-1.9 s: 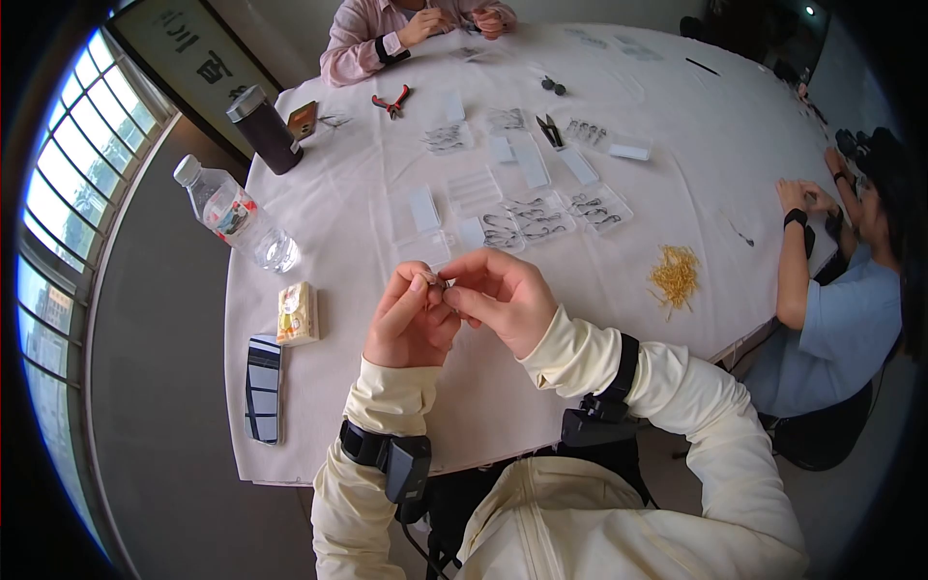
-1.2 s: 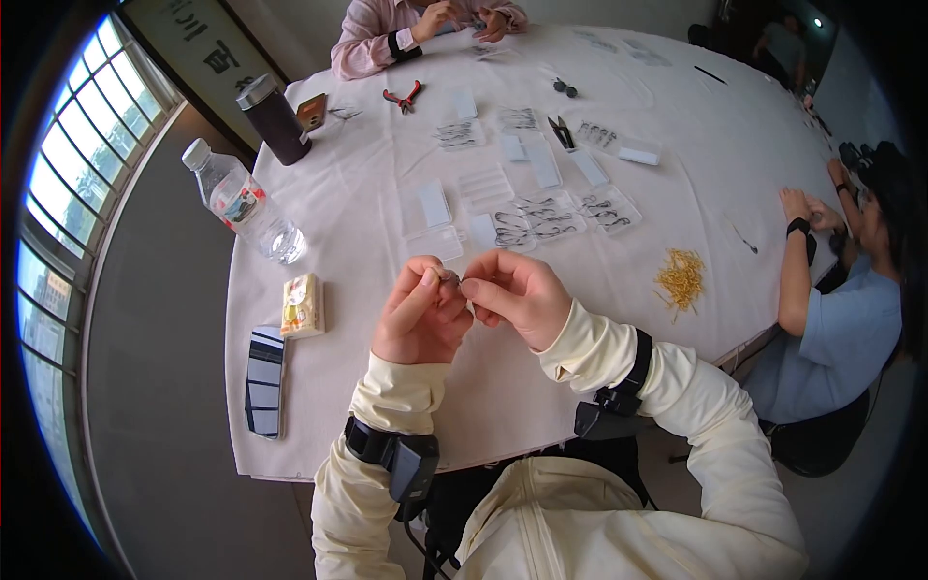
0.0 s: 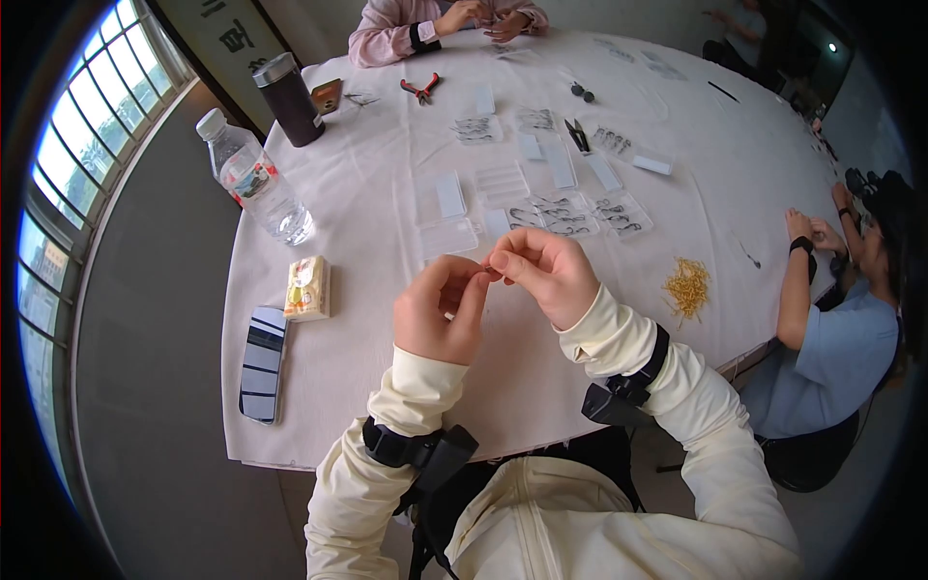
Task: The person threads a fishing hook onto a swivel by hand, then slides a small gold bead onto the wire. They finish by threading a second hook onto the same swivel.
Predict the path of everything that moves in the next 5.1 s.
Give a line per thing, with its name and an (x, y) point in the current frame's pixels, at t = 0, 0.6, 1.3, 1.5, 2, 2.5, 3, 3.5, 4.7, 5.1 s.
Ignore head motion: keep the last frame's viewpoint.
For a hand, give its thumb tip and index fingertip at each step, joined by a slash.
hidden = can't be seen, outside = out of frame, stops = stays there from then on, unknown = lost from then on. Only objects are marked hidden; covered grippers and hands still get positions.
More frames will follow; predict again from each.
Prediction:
gold swivel: hidden (479, 274) (481, 277) (482, 277) (484, 279) (489, 276) (499, 280) (499, 282) (483, 271) (490, 276)
dark fishing hook with short line: (483, 271) (486, 273) hidden hidden hidden hidden (504, 273) (505, 278) (487, 274) (504, 259)
left hand: (483, 277)/(479, 278) (470, 272)/(467, 281) (478, 277)/(475, 281) (484, 277)/(483, 281) (475, 272)/(476, 282) (478, 279)/(479, 283) (487, 286)/(492, 282) (483, 278)/(491, 283) (464, 268)/(474, 265) (473, 275)/(481, 273)
right hand: (498, 257)/(492, 261) (497, 266)/(491, 267) (496, 264)/(490, 263) (500, 261)/(495, 259) (501, 277)/(504, 267) (504, 276)/(510, 266) (512, 286)/(524, 269) (515, 266)/(535, 266) (504, 268)/(489, 277) (517, 256)/(505, 257)

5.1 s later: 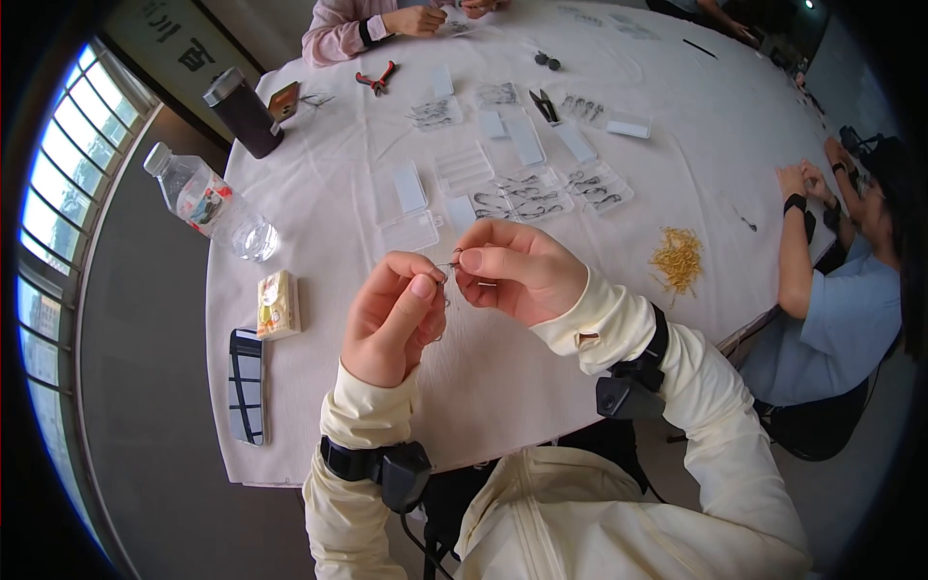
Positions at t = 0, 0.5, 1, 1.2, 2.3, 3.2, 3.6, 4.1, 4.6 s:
gold swivel: (442, 278) (457, 283) (460, 281) (460, 281) (460, 286) (446, 276) (448, 275) (449, 274) hidden
dark fishing hook with short line: (457, 257) (470, 250) (474, 245) (473, 245) (470, 244) (466, 249) stops
left hand: (422, 280)/(433, 276) (439, 290)/(446, 285) (445, 293)/(450, 281) (445, 292)/(451, 281) (445, 289)/(454, 276) (422, 273)/(430, 279) (447, 280)/(459, 284) (428, 273)/(440, 278) (434, 274)/(441, 279)
right hand: (470, 252)/(459, 254) (482, 252)/(471, 251) (485, 247)/(474, 244) (486, 247)/(475, 243) (483, 249)/(474, 246) stops

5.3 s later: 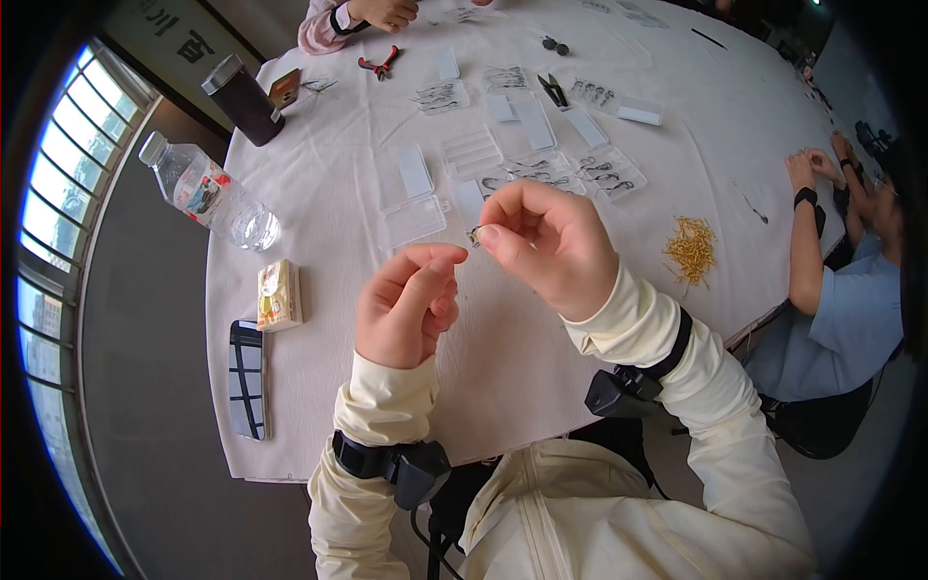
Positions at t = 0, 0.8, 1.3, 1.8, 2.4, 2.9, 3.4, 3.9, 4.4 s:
gold swivel: hidden hidden (484, 289) (483, 276) (485, 267) (435, 251) (382, 243) (398, 244) (409, 246)
dark fishing hook with short line: (474, 233) (473, 236) (477, 232) (484, 224) (502, 200) (486, 211) (463, 236) (441, 262) (419, 288)
dark fishing hook with short line: hidden hidden hidden hidden hidden (442, 289) (442, 289) (451, 284) (461, 278)
left hand: (437, 258)/(452, 260) (469, 281)/(470, 270) (464, 272)/(468, 271) (470, 276)/(470, 272) (480, 285)/(477, 278) (432, 264)/(429, 259) (380, 254)/(373, 246) (390, 256)/(387, 246) (402, 253)/(399, 251)
right hand: (487, 238)/(485, 233) (486, 240)/(484, 237) (490, 236)/(485, 234) (497, 229)/(492, 227) (512, 200)/(509, 200) (498, 208)/(495, 210) (457, 271)/(462, 269) (426, 325)/(417, 317) (456, 253)/(452, 246)

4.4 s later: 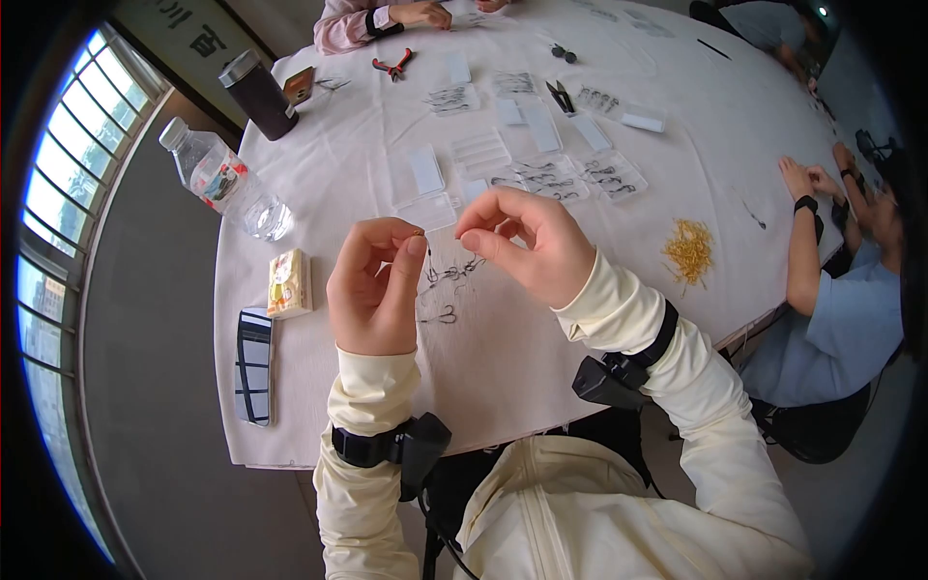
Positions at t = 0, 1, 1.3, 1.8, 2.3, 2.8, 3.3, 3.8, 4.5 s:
gold swivel: (425, 235) (436, 237) (451, 244) (466, 252) (468, 258) hidden hidden hidden hidden
dark fishing hook with short line: (432, 274) (448, 272) (457, 269) (475, 282) stops
left hand: (418, 241)/(415, 239) (431, 248)/(428, 239) (441, 250)/(442, 241) (449, 262)/(454, 250) (457, 264)/(459, 252) (463, 265)/(469, 259) (465, 269)/(465, 270) (464, 265)/(462, 271) (468, 263)/(463, 261)
right hand: (468, 243)/(464, 237) (489, 228)/(488, 196) (476, 251)/(502, 212) (472, 266)/(511, 221) (484, 253)/(479, 243) (482, 240)/(478, 235) (488, 252)/(477, 241) stops

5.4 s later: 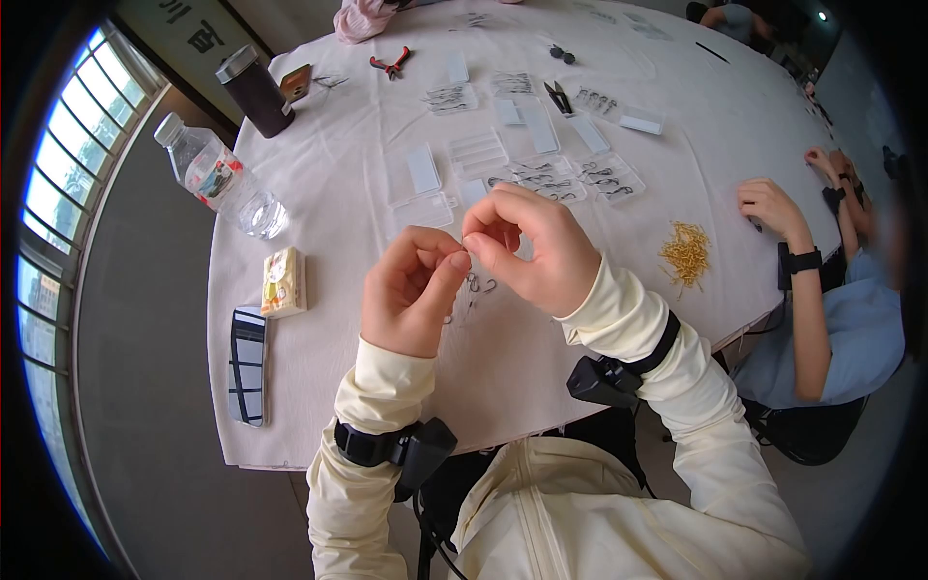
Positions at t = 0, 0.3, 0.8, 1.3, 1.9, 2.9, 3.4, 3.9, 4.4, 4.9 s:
right hand: (478, 245)/(478, 237) (479, 247)/(477, 238) (477, 249)/(480, 240) (481, 249)/(480, 241) (482, 251)/(480, 242) (484, 250)/(483, 244) (477, 249)/(481, 241) (475, 248)/(479, 240) (480, 247)/(468, 260) (483, 249)/(474, 265)

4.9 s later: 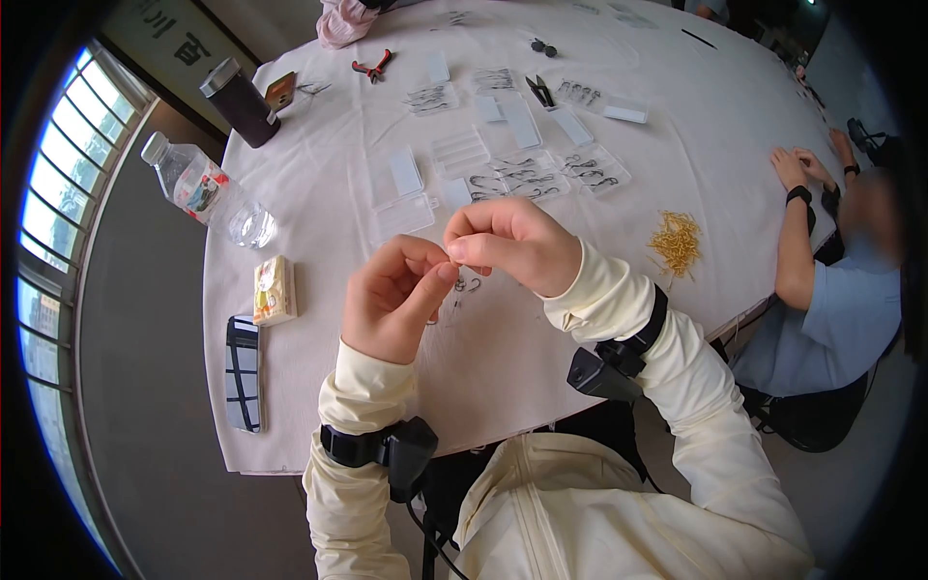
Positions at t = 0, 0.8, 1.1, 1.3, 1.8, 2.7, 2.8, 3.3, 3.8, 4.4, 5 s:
dark fishing hook with short line: (458, 286) (437, 281) (429, 279) (423, 277) (421, 277) (426, 275) (428, 277) hidden hidden hidden (421, 275)
dark fishing hook with short line: hidden (421, 258) (428, 261) (428, 253) (425, 257) (428, 254) (431, 256) (432, 257) (433, 252) (429, 252) (440, 241)
left hand: (449, 266)/(446, 268) (397, 249)/(400, 242) unknown
right hand: (457, 249)/(451, 266) (433, 284)/(426, 275) (435, 271)/(427, 265) (439, 256)/(432, 253) (435, 273)/(425, 270) (444, 252)/(429, 251) (442, 254)/(429, 252) (440, 258)/(427, 252) (440, 258)/(426, 249) (437, 259)/(422, 246) (449, 239)/(447, 238)

